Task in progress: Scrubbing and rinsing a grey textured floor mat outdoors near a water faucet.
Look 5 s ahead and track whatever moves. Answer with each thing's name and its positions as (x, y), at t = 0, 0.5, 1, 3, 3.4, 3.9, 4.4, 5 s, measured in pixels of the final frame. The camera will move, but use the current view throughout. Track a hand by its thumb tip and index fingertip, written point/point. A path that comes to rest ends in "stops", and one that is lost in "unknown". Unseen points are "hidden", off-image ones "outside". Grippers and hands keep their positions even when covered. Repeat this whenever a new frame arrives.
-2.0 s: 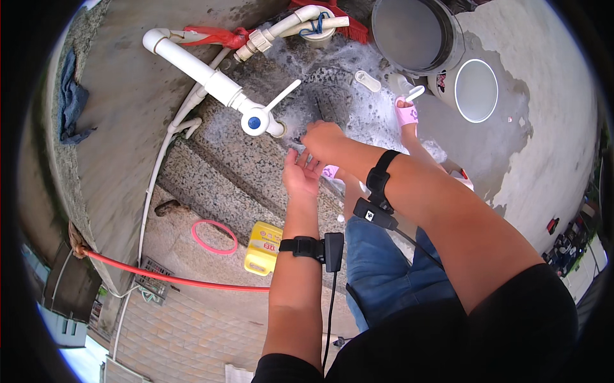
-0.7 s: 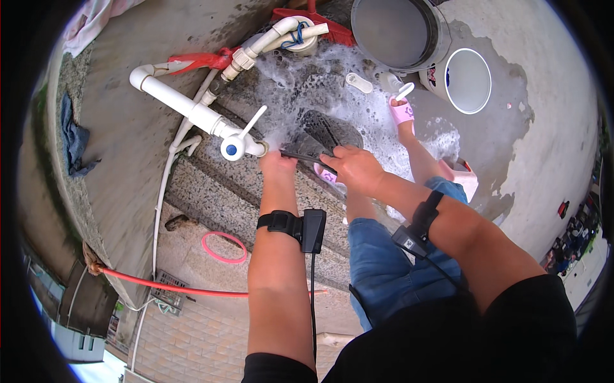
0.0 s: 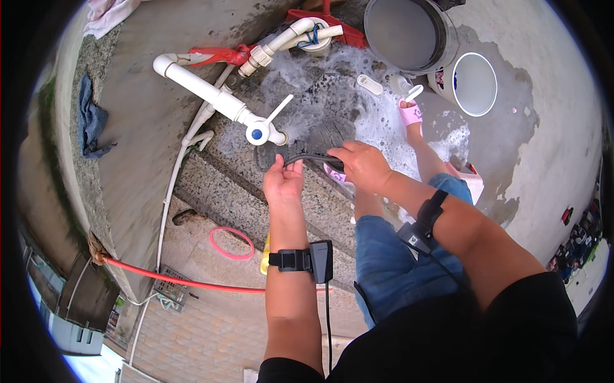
grey textured floor mat: (315, 124) (325, 132) (317, 146) (314, 157) (320, 169) (329, 179) (314, 190) (350, 162)
left hand: (274, 158)/(278, 151) (281, 147)/(284, 142) (275, 188)/(282, 178) (270, 183)/(265, 178) (254, 222)/(250, 213) (276, 211)/(274, 207) (267, 209)/(262, 207) (317, 183)/(310, 180)
right hand: (347, 167)/(332, 155) (343, 164)/(332, 157) (340, 186)/(331, 158) (373, 169)/(364, 166) (380, 204)/(371, 199) (409, 199)/(399, 196) (427, 193)/(419, 186) (399, 176)/(395, 175)

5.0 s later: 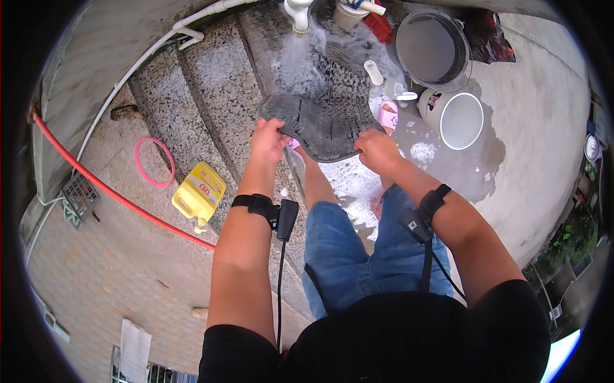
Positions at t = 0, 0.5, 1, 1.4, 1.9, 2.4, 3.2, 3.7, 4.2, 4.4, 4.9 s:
grey textured floor mat: (324, 117) (331, 90) (346, 71) (337, 70) (326, 62) (316, 71) (316, 76) (306, 82) (332, 83) (305, 84) (285, 84)
left hand: (280, 122)/(274, 117) (291, 78)/(284, 75) (294, 77)/(294, 73) (289, 68)/(292, 61) (281, 68)/(288, 68) (255, 78)/(264, 77) (246, 128)/(251, 126) (265, 124)/(264, 129) (289, 89)/(290, 90) (271, 96)/(276, 95) (241, 113)/(254, 106)
right hand: (365, 152)/(362, 151) (360, 141)/(355, 135) (299, 62)/(295, 59) (299, 51)/(293, 44) (296, 62)/(290, 59) (296, 97)/(298, 76) (303, 89)/(310, 85) (265, 93)/(267, 90) (266, 94)/(267, 84) (264, 105)/(260, 95) (259, 110)/(245, 101)

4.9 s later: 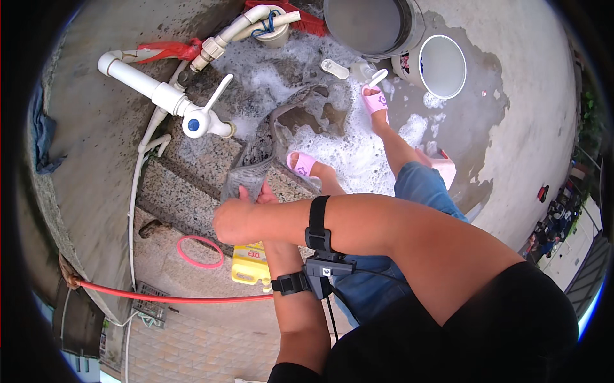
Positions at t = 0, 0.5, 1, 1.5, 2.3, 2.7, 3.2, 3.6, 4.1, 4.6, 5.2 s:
grey textured floor mat: (261, 144) (296, 131) (300, 139) (326, 132) (315, 133) (310, 125) (304, 146) (254, 167) (262, 143) (284, 134) (281, 121)
left hand: (242, 193)/(249, 177) (274, 176)/(285, 161) (260, 162)/(279, 143) (270, 145)/(290, 121) (260, 130)/(253, 123) (262, 120)/(259, 129) (270, 158)/(270, 152) (224, 188)/(232, 175) (258, 165)/(275, 162) (274, 157)/(279, 151) (260, 150)/(266, 145)
right hand: (255, 180)/(239, 182) (297, 177)/(296, 171) (327, 203)/(322, 192) (377, 180)/(375, 166) (380, 170)/(380, 162) (351, 172)/(350, 164) (315, 216)/(311, 210) (290, 213)/(284, 208) (287, 177)/(275, 176) (297, 189)/(287, 179) (270, 118)/(275, 99)

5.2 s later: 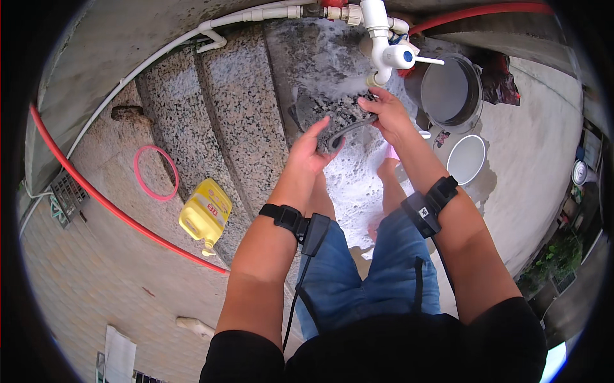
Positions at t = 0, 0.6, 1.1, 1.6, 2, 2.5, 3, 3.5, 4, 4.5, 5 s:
grey textured floor mat: (331, 110) (319, 126) (345, 113) (329, 104) (341, 112) (350, 86) (350, 86) (333, 85) (331, 85) (345, 87) (349, 99)
left hand: (325, 116)/(327, 117) (344, 112)/(334, 120) (344, 109)/(344, 106) (333, 123)/(332, 103) (312, 106)/(307, 87) (312, 105)/(318, 107) (306, 92)/(312, 88) (291, 103)/(296, 102) (293, 108)/(297, 107) (318, 102)/(319, 107) (325, 113)/(322, 113)
right hand: (358, 100)/(363, 90) (353, 118)/(356, 110) (347, 131)/(349, 120) (368, 105)/(378, 102) (371, 115)/(373, 111) (330, 113)/(330, 105) (327, 96)/(322, 89) (371, 88)/(383, 84) (372, 84)/(377, 81) (333, 118)/(332, 116) (339, 142)/(342, 136)

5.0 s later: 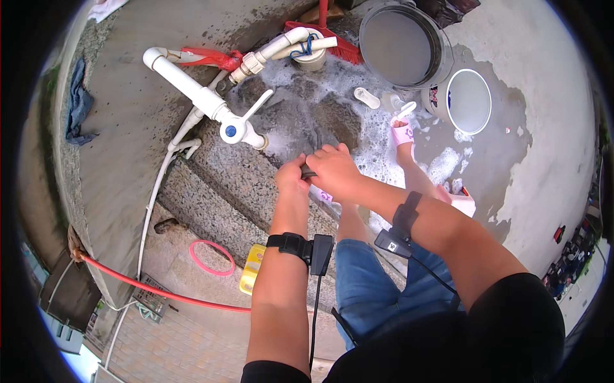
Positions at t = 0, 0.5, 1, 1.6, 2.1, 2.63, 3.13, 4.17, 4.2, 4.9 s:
grey textured floor mat: (307, 132) (305, 154) (303, 128) (287, 132) (289, 153) (274, 136) (274, 149) (325, 151) (324, 148) (296, 142)
left hand: (301, 154)/(300, 154) (289, 167)/(271, 168) (293, 157)/(274, 160) (269, 175)/(256, 169) (292, 156)/(302, 164) (285, 167)/(290, 173) (271, 188)/(268, 188) (311, 165)/(315, 151) (313, 166)/(316, 155) (316, 164)/(318, 166)
right hand: (314, 179)/(316, 171) (320, 158)/(337, 160) (332, 168)/(334, 167) (310, 161)/(315, 156) (292, 172)/(294, 167) (292, 149)/(300, 152) (311, 162)/(324, 170) (332, 139)/(334, 130) (327, 136)/(330, 131) (321, 140)/(329, 144)

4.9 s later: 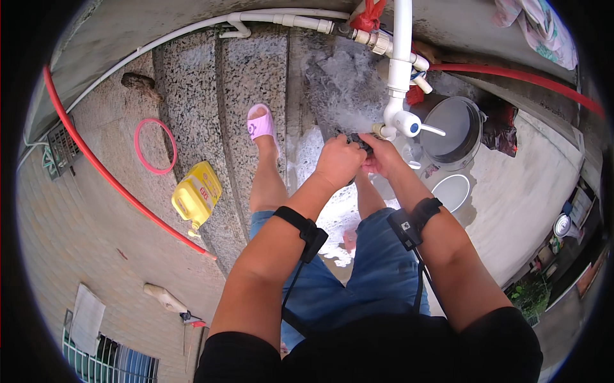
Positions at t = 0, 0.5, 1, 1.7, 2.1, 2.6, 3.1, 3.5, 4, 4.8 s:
grey textured floor mat: (347, 124) (356, 136) (363, 137) (328, 106) (333, 114) (342, 101) (340, 103) (339, 101) (344, 104) (337, 106)
left hand: (354, 158)/(354, 160) (341, 143)/(347, 152) (349, 130)/(343, 118) (385, 137)/(357, 115) (363, 124)/(362, 111) (352, 108)/(351, 107) (358, 114)/(355, 114) (357, 106)/(360, 106) (352, 131)/(346, 132) (374, 134)/(344, 126)
right hand: (362, 140)/(363, 146) (385, 167)/(383, 170) (386, 180)/(381, 179) (360, 161)/(358, 156) (366, 158)/(358, 155) (365, 156)/(359, 151) (363, 154)/(357, 150) (371, 150)/(365, 145) (376, 142)/(371, 138) (364, 146)/(359, 144)

